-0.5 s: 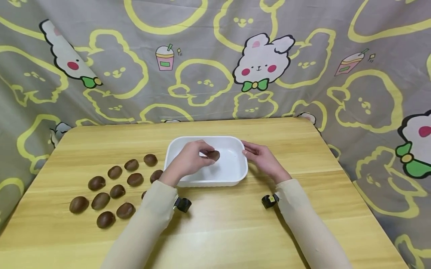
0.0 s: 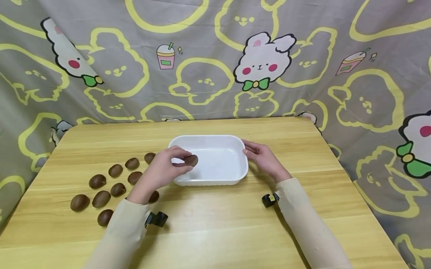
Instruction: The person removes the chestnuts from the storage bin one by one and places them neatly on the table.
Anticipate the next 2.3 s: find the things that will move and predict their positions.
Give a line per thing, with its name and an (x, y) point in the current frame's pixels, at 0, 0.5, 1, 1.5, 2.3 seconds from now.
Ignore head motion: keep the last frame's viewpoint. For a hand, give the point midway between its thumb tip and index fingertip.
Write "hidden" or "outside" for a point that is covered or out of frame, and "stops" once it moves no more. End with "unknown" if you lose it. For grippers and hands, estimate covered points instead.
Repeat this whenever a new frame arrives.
brown chestnut: (191, 161) (158, 174) (108, 198) (85, 220) hidden
left hand: (192, 163) (158, 175) (107, 198) (83, 221) unknown

